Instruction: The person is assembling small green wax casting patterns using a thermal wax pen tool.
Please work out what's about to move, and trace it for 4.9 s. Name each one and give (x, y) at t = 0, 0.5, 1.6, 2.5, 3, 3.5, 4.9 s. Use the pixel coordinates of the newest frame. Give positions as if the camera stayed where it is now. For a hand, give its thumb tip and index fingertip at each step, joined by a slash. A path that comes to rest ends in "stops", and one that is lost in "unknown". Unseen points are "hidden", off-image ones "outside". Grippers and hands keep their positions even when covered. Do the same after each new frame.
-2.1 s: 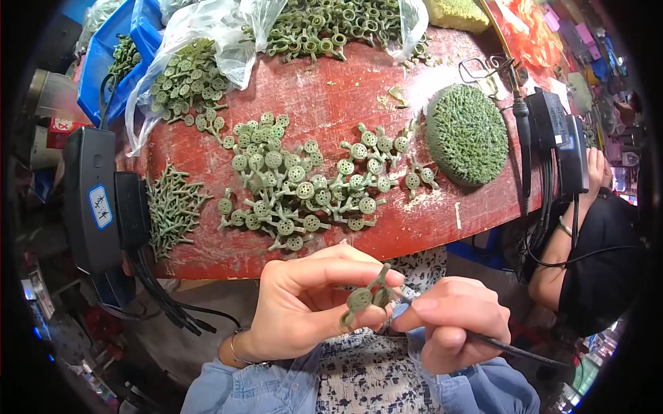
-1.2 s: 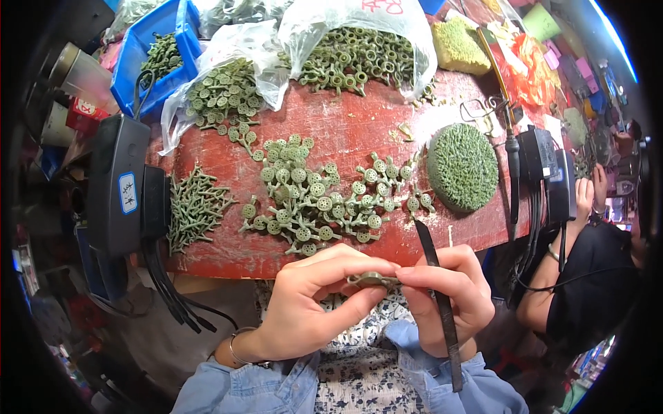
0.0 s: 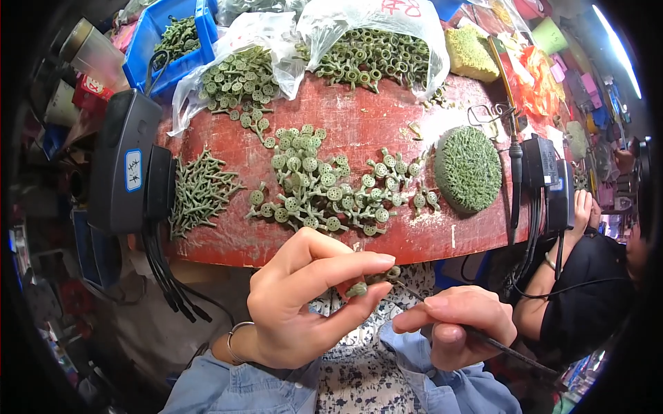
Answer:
green wax pattern with perforated discs: (373, 282) (369, 289) (386, 292) (392, 307) (387, 307) (380, 278) (372, 195)
flat dark metal scraping blade: (477, 332) (467, 334) (484, 327) (481, 330) (463, 355) (486, 323) (429, 294)
left hand: (385, 291)/(379, 259) (362, 283)/(374, 259) (389, 294)/(389, 257) (381, 290)/(393, 274) (381, 287)/(391, 270) (378, 289)/(386, 260) (386, 263)/(387, 215)
right hand: (418, 333)/(432, 299) (403, 316)/(415, 290) (427, 323)/(440, 298) (415, 320)/(422, 296) (396, 350)/(399, 322) (417, 346)/(430, 295) (392, 271)/(409, 254)

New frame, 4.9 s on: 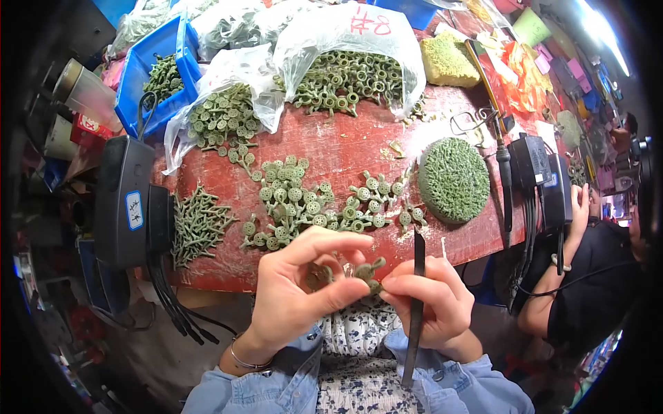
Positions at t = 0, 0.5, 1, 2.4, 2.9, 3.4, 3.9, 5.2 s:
green wax pattern with perforated discs: (369, 276) (366, 285) (363, 292) (363, 296) (369, 302) (376, 300) (372, 295) (360, 294)
flat dark metal scraping blade: (416, 308) (472, 330) (475, 312) (471, 309) (476, 321) (469, 325) (468, 333) (444, 354)
left hand: (371, 282)/(369, 237) (364, 289)/(375, 268) (368, 300)/(377, 273) (364, 308)/(373, 284) (380, 316)/(382, 293) (370, 291)/(384, 272) (372, 289)/(374, 268) (361, 284)/(374, 272)
right hand: (380, 288)/(393, 273) (407, 334)/(416, 293) (411, 315)/(411, 281) (422, 309)/(410, 288) (436, 328)/(425, 293) (421, 317)/(424, 288) (411, 334)/(423, 304) (385, 339)/(389, 313)

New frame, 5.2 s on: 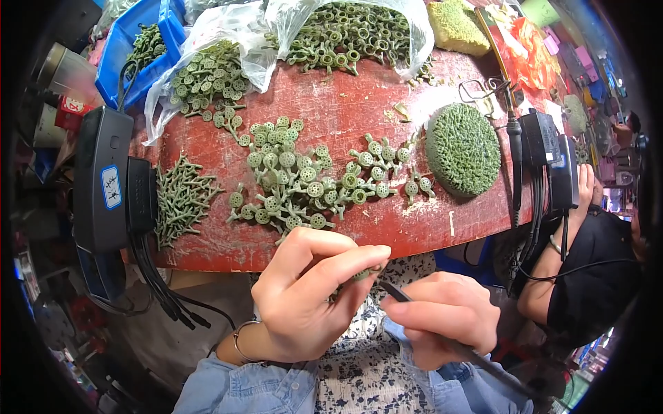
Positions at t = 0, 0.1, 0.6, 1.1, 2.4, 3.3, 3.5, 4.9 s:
green wax pattern with perforated discs: (362, 275) (364, 274) (364, 275) (366, 276) (374, 285) (372, 274) (372, 276) (376, 284)
flat dark metal scraping blade: (458, 348) (472, 335) (464, 342) (453, 346) (456, 342) (449, 336) (449, 337) (472, 326)
left hand: (362, 263)/(378, 251) (370, 264)/(382, 250) (356, 266)/(381, 246) (355, 264)/(377, 241) (364, 271)/(381, 252) (347, 264)/(379, 242) (353, 264)/(378, 242) (375, 285)/(396, 256)
right hand: (391, 329)/(397, 300) (405, 333)/(408, 300) (387, 321)/(405, 293) (387, 308)/(412, 282) (400, 323)/(421, 296) (400, 324)/(406, 290) (400, 320)/(407, 288) (403, 326)/(418, 293)

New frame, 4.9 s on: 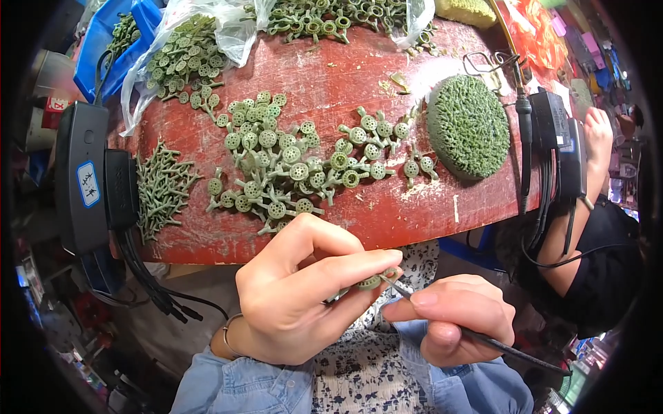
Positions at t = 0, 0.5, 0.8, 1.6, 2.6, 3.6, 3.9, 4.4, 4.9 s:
green wax pattern with perforated discs: (370, 280) (370, 279) (372, 280) (368, 273) (374, 270) (371, 266) (368, 261) (363, 271) (351, 247)
flat dark metal scraping blade: (477, 335) (499, 315) (471, 342) (480, 329) (498, 324) (487, 335) (490, 315) (478, 332) (490, 298)
left hand: (369, 280)/(392, 251) (380, 277)/(393, 249) (369, 275)/(392, 251) (376, 270)/(393, 247) (377, 263)/(402, 239) (367, 253)/(388, 235) (376, 255)/(393, 229) (374, 260)/(387, 241) (388, 256)/(383, 217)
right hand: (399, 331)/(417, 297) (439, 290)/(455, 253) (404, 331)/(427, 293) (420, 300)/(444, 275) (434, 321)/(432, 288) (414, 316)/(433, 295) (431, 308)/(437, 276) (403, 300)/(421, 272) (438, 274)/(435, 249)

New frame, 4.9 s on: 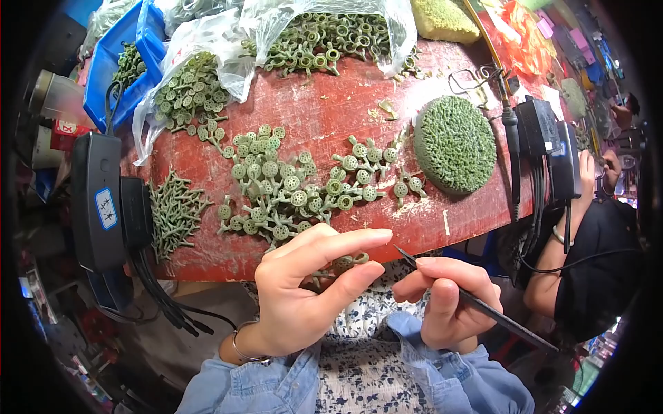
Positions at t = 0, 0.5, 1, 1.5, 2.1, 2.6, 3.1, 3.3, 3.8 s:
green wax pattern with perforated discs: (347, 262) (375, 280) (368, 270) (367, 292) (343, 262) (360, 236) stops
flat dark metal scraping blade: (476, 302) (429, 291) (436, 303) (472, 325) (530, 276) (510, 194) (467, 278) stops
black thermal wax pen: (512, 136) (512, 136) (512, 136) (512, 136) (512, 136) (527, 125) (444, 250) (438, 252) (438, 251)
left hand: (379, 268)/(374, 234) (380, 268)/(383, 227) (388, 286)/(384, 260) (381, 293)/(366, 272) (363, 260)/(355, 242) (366, 237)/(364, 220) (357, 232)/(358, 208) stops
right hand: (426, 283)/(422, 260) (375, 281)/(386, 246) (379, 285)/(402, 271) (419, 335)/(434, 286) (530, 206)/(514, 179) (517, 144)/(530, 130) (418, 279)/(450, 246) (412, 279)/(447, 247) (411, 278)/(445, 248)

